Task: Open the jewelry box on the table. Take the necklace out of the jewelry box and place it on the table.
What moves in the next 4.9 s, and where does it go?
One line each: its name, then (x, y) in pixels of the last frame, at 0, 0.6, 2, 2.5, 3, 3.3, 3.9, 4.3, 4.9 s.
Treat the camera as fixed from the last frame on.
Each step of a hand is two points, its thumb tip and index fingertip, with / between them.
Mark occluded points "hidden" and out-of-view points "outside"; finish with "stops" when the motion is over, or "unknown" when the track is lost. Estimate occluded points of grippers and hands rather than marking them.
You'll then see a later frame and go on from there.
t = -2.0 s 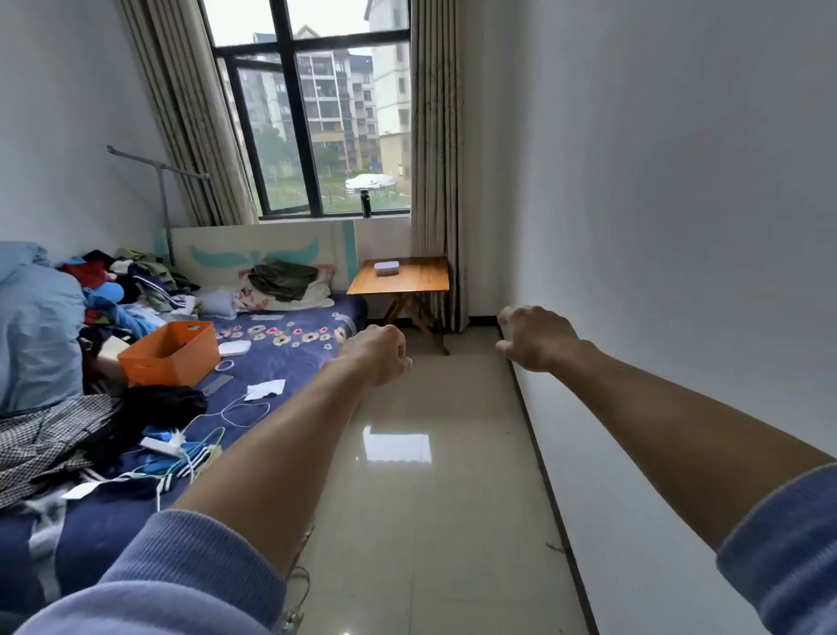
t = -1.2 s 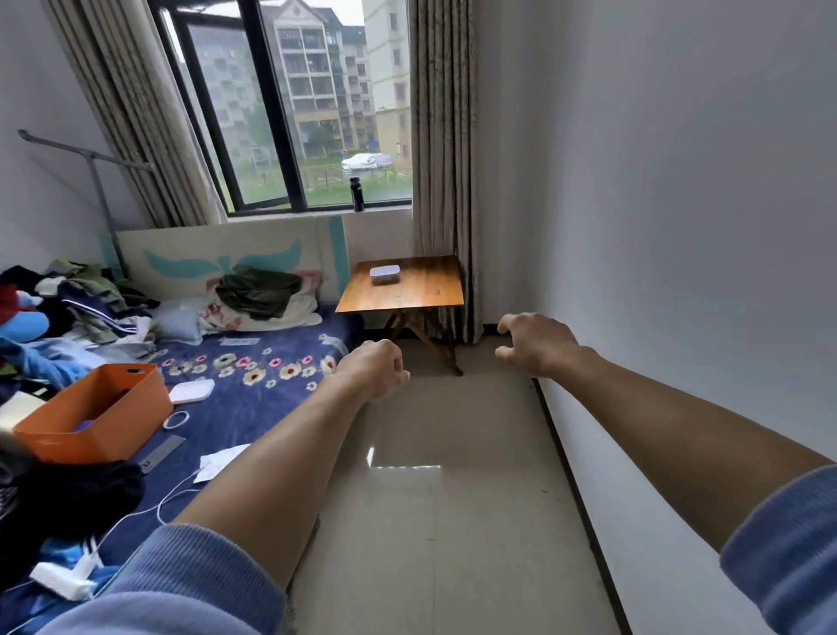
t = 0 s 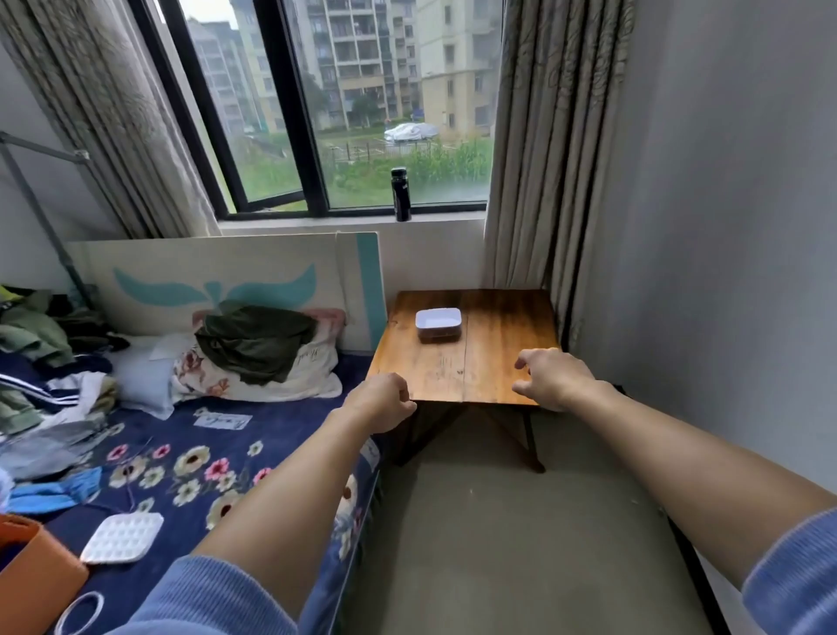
left hand: (418, 403)/(410, 407) (401, 323)/(396, 329) (420, 322)/(418, 323) (415, 326)/(417, 329) (417, 325)/(416, 331) (414, 326)/(413, 334) (413, 325)/(413, 333) (417, 324)/(415, 330) (426, 332)/(415, 325)
right hand: (511, 382)/(516, 362) (460, 313)/(464, 308) (447, 330)/(455, 320) (451, 332)/(458, 325) (451, 288)/(455, 293) (457, 298)/(463, 304) (437, 311)/(437, 313) (433, 334)/(433, 336) (438, 331)/(437, 334)

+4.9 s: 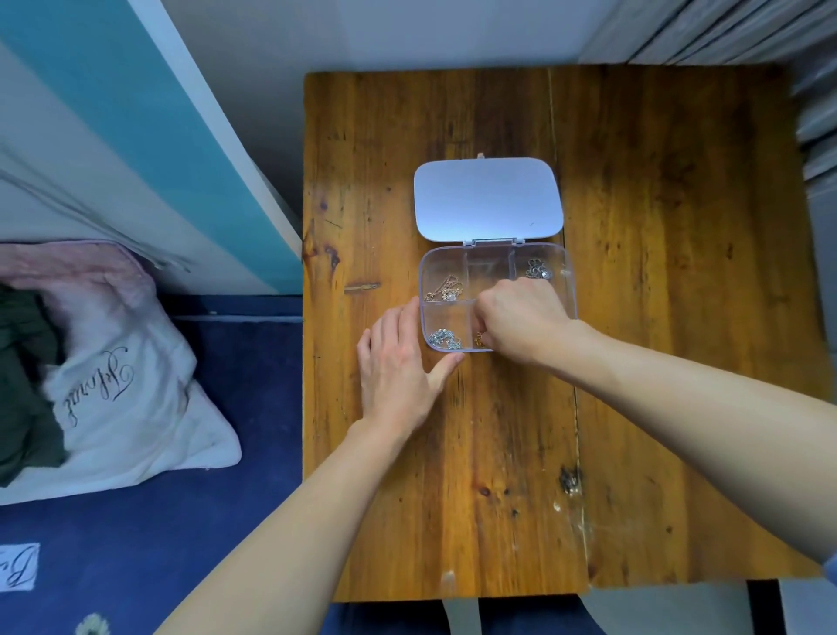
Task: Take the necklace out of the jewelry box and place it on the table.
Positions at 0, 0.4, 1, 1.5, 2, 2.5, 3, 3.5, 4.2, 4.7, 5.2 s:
gold necklace with red pendant: (481, 339) (491, 308) (530, 312) (537, 312) (562, 326) (537, 303) (493, 342) (454, 395) (424, 399) (428, 434) (420, 443)
left hand: (459, 349)/(411, 300) (460, 343)/(415, 302) (461, 301)/(445, 281) (496, 334)/(494, 330) (536, 332)/(530, 329) (499, 288)/(530, 298) (441, 345)/(441, 336) (388, 380)/(393, 372) (378, 362)/(385, 371) (407, 408)/(397, 399) (381, 403)/(374, 401)
right hand: (489, 317)/(484, 321) (497, 307)/(486, 299) (536, 317)/(510, 302) (561, 312)/(555, 283) (587, 320)/(581, 306) (588, 304)/(586, 301) (551, 337)/(547, 324) (514, 406)/(514, 394) (468, 436)/(468, 427) (456, 473)/(462, 464) (456, 488)/(465, 488)

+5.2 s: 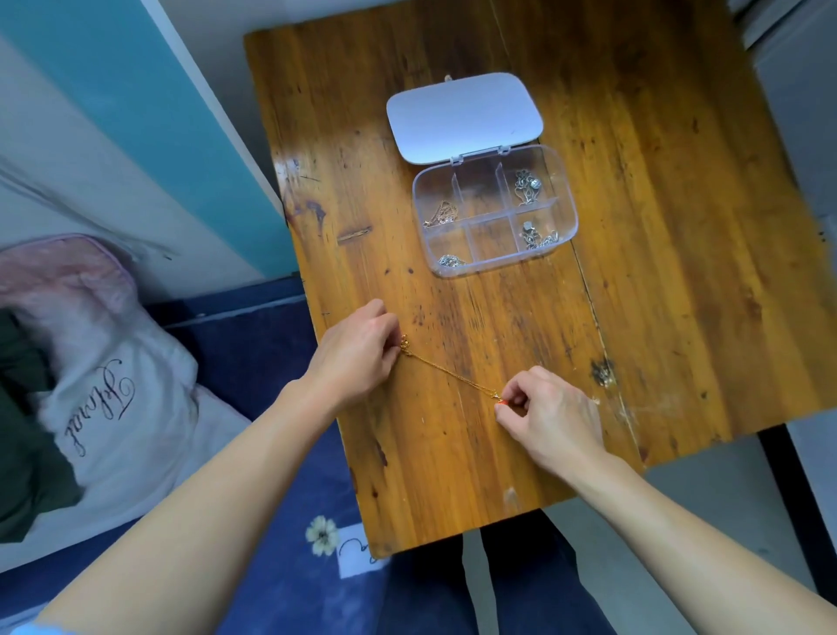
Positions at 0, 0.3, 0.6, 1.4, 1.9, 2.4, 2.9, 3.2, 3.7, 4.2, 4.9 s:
gold necklace with red pendant: (450, 373) (460, 375) (467, 379) (400, 398) stops
silver necklace with sparkly bluish pendant: (450, 262) (450, 262) (450, 262) (450, 262) (450, 262) (451, 259) (452, 256) (453, 254) (458, 256) (498, 256) (551, 251)
left hand: (402, 342)/(395, 342) (399, 334)/(401, 329) (426, 356)/(422, 356) (386, 332)/(389, 323) (420, 196)/(407, 228) (422, 200)/(406, 234) (421, 198)/(406, 231) (421, 199)/(406, 230) (421, 199)/(407, 234) (461, 221)/(457, 206) (525, 232)/(511, 241)
right hand: (496, 406)/(505, 403) (512, 417)/(511, 413) (513, 419)/(509, 416) (418, 454)/(432, 446) (453, 255)/(459, 245) (456, 247)/(456, 238) (450, 250)/(453, 236) (452, 248)/(463, 231) (458, 241)/(473, 248) (529, 254)/(534, 250) (585, 258)/(572, 268)

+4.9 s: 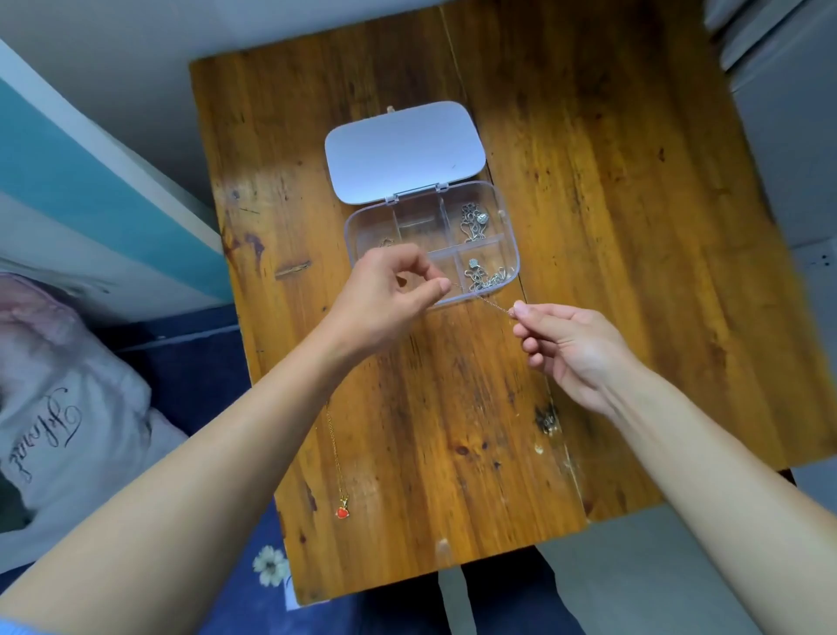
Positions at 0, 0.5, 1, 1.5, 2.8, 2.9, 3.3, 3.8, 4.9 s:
silver necklace with sparkly bluish pendant: (481, 297) (411, 357) (389, 428) (394, 445) stops
rose-gold necklace with white flower pendant: (386, 244) (386, 244) (386, 244) (386, 244) (380, 261) (380, 262) (375, 264) (385, 254) (434, 254)
left hand: (449, 280)/(435, 289) (331, 318)/(341, 316) (358, 344)/(358, 338) (359, 339)/(351, 329) (360, 292)/(343, 267) (361, 292)/(343, 267) (362, 289)/(345, 268) (353, 264)/(358, 252) (388, 244)/(395, 258)
right hand: (513, 308)/(506, 315) (483, 393)/(485, 397) (396, 512)/(405, 515) (399, 492)/(419, 499) (378, 255)/(398, 240) (376, 255)/(400, 239) (379, 258)/(396, 240) (439, 254)/(436, 251) (509, 268)/(506, 262)

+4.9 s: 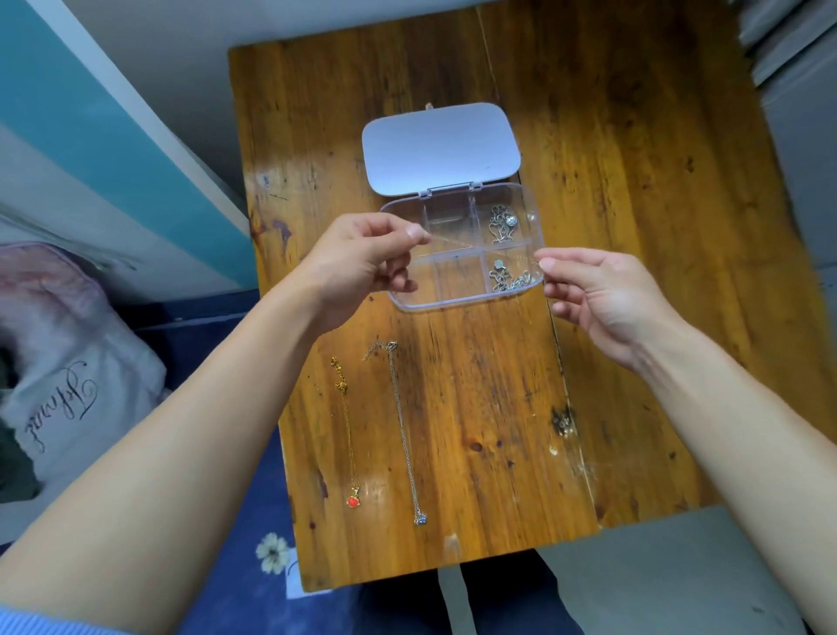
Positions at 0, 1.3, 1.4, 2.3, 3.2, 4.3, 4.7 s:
rose-gold necklace with white flower pendant: (464, 246) (443, 427) (443, 431) (452, 438) stops
silver necklace with pale round pendant: (507, 276) (507, 276) (507, 276) hidden (547, 275) (527, 313) (520, 349)
left hand: (420, 234)/(425, 249) (416, 334)/(422, 332) (417, 334)/(417, 333) (422, 305)/(412, 312) (497, 278)/(497, 265) (473, 287)/(466, 305) (442, 313)/(454, 312)
right hand: (537, 266)/(534, 259) (451, 514)/(471, 517) (449, 512)/(475, 519) (505, 253)/(498, 248) (595, 279)/(593, 275) (608, 344)/(599, 331) (607, 390)/(599, 382)

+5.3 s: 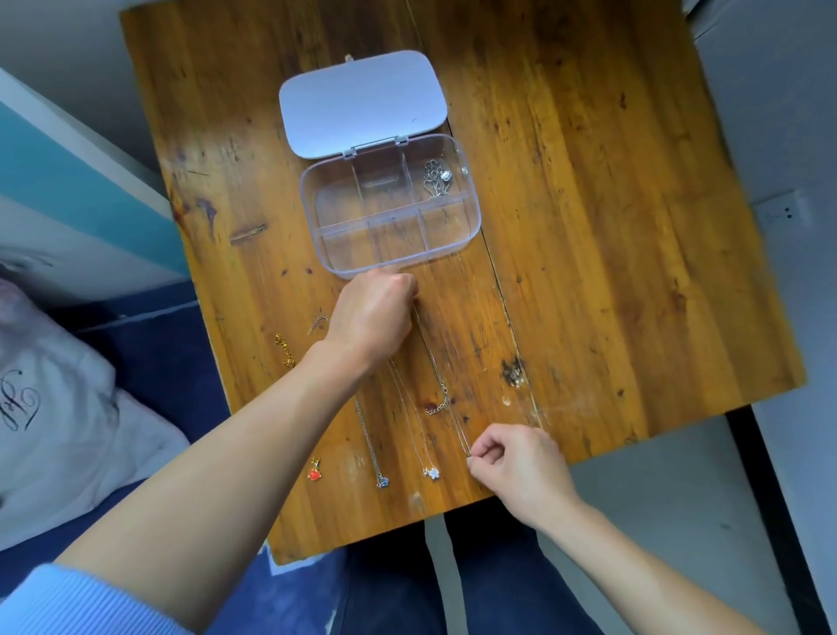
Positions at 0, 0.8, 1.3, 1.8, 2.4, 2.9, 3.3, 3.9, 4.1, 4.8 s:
silver necklace with pearl-like pendant: (437, 178) (437, 178) (428, 185) (467, 198) (519, 199) (505, 230) (482, 335) (485, 367) (486, 368) (471, 334)
left hand: (396, 296)/(407, 299) (397, 255)/(382, 273) (395, 254)/(378, 272) (396, 234)/(383, 226) (478, 191)/(490, 182) (431, 167)/(442, 188) (428, 263)/(442, 264) (450, 284)/(458, 287) (451, 284)/(452, 288) (300, 332)/(290, 325)
right hand: (472, 461)/(475, 466) (434, 156)/(431, 152) (429, 161)/(431, 158) (512, 192)/(496, 194) (573, 205)/(584, 191) (565, 287)/(564, 270) (538, 411)/(530, 406) (508, 442)/(510, 448) (509, 440)/(516, 449) (380, 389)/(404, 376)

